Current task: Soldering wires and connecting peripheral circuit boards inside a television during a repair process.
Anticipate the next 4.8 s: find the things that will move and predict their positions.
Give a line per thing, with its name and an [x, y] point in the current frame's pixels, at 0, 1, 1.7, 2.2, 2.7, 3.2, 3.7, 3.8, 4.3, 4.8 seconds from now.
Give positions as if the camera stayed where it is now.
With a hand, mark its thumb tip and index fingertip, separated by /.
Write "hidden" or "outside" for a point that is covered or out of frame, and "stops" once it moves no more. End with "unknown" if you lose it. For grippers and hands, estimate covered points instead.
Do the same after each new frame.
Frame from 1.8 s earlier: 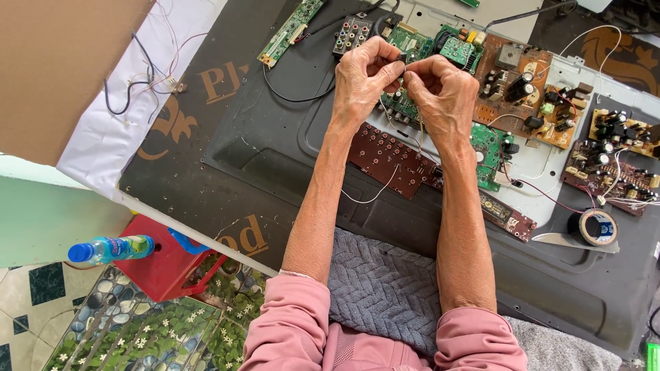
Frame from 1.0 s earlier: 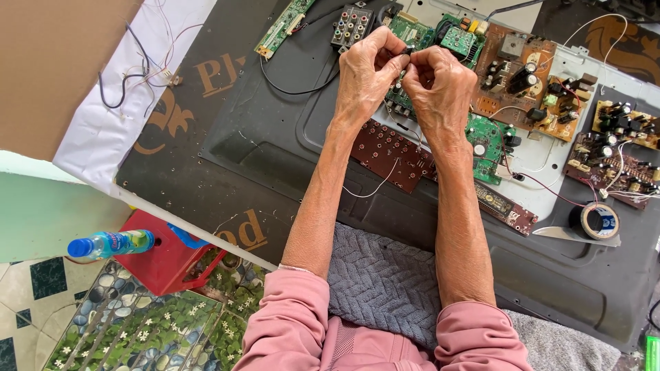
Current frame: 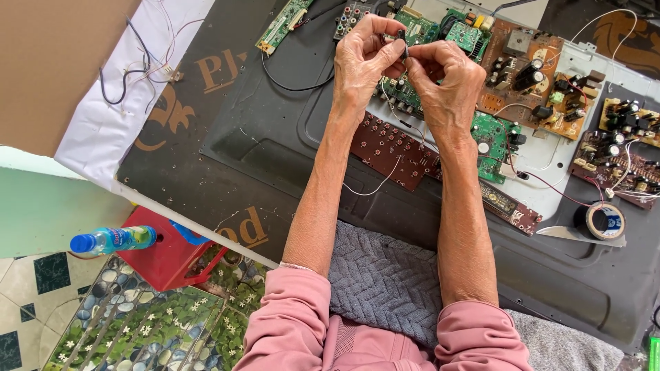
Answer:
black cable with small connector: [401, 37] [415, 37] [404, 34] [409, 38] [410, 36] [402, 33] [403, 35] [404, 36] [407, 38] [409, 38]
left hand: [402, 43]/[403, 34] [416, 43]/[416, 36] [405, 39]/[403, 33] [409, 43]/[406, 41] [409, 42]/[408, 38] [403, 38]/[402, 33] [403, 41]/[403, 38] [404, 42]/[403, 39] stops
right hand: [412, 56]/[408, 57] [433, 55]/[424, 55] [415, 51]/[412, 53] [421, 58]/[417, 60] [425, 59]/[421, 58] [415, 52]/[411, 52] [416, 57]/[410, 56] [418, 57]/[412, 58] [420, 60]/[414, 62] [424, 61]/[419, 61]

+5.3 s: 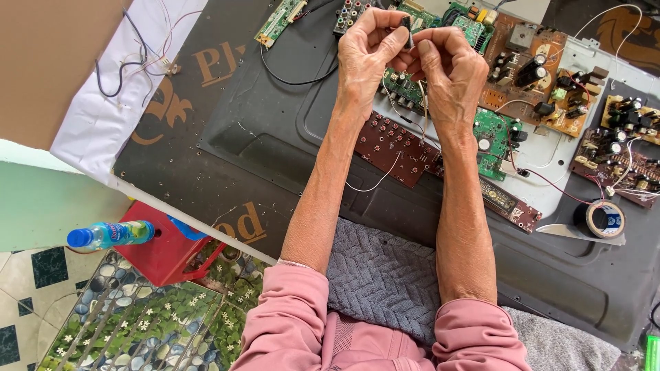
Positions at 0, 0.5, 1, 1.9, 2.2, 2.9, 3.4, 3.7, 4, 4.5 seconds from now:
black cable with small connector: [406, 24] [417, 42] [415, 53] [403, 39] [405, 40] [408, 46] stops
left hand: [406, 29]/[406, 22] [412, 52]/[413, 45] [404, 55]/[400, 59] [405, 47]/[413, 31] [404, 51]/[413, 28] [409, 53]/[408, 44] [407, 58]/[405, 50] [413, 55]/[411, 47] [415, 49]/[412, 45] [415, 51]/[420, 40]
right hand: [426, 39]/[416, 40] [425, 39]/[421, 35] [431, 36]/[423, 36] [408, 56]/[422, 21] [436, 37]/[434, 24] [425, 44]/[420, 45] [423, 50]/[419, 54] [424, 48]/[423, 53] stops

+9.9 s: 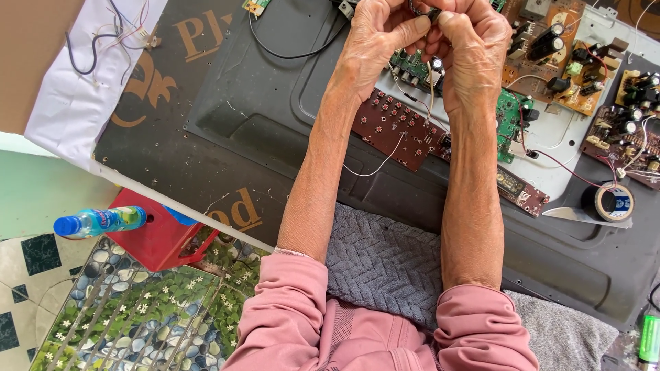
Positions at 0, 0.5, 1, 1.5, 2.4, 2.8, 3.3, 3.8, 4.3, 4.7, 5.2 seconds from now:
left hand: [433, 20]/[429, 16] [435, 16]/[435, 11] [439, 14]/[438, 7] [433, 14]/[426, 11] [427, 15]/[416, 19] [434, 11]/outside [431, 8]/outside [429, 5]/[430, 6] [429, 1]/[425, 15] [429, 0]/[427, 11] outside/[424, 2]
right hand: [443, 18]/[433, 14] [444, 16]/[447, 23] [448, 14]/[452, 22] [442, 4]/[436, 17] [439, 15]/[429, 12] [445, 14]/[438, 11] [441, 15]/[438, 17] [442, 10]/[439, 17] [443, 10]/[440, 15] [446, 11]/[445, 15] [444, 6]/[444, 14]

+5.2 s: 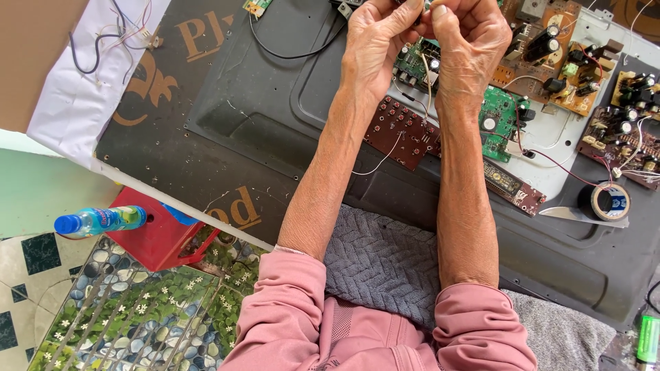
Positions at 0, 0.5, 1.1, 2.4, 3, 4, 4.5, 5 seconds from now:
black cable with small connector: hidden [418, 3] [418, 7] [423, 7] outside outside outside [413, 5]
left hand: outside/[421, 3] [418, 6]/[414, 12] [425, 9]/[433, 10] [428, 7]/[436, 3] outside outside outside outside
right hand: [440, 6]/[440, 15] [426, 9]/[423, 8] [432, 19]/[428, 23] [434, 22]/[435, 19] outside/[454, 1] [387, 32]/[395, 21] outside [435, 5]/[435, 9]

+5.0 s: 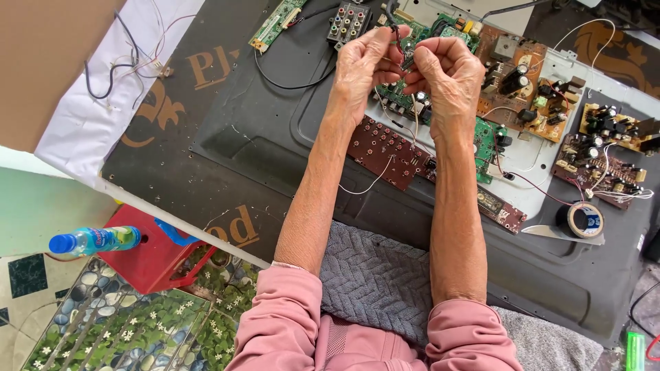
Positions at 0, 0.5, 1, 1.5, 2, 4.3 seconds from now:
black cable with small connector: [400, 47] [407, 47] [400, 19] outside outside hidden
left hand: [388, 29]/[408, 30] [406, 41]/[411, 41] [409, 34]/[404, 33] outside [408, 3]/[401, 7] unknown
right hand: [418, 48]/[418, 51] [422, 44]/[422, 45] [493, 27]/[490, 25] [494, 27]/[493, 22] [494, 30]/[491, 24] [484, 34]/[475, 34]

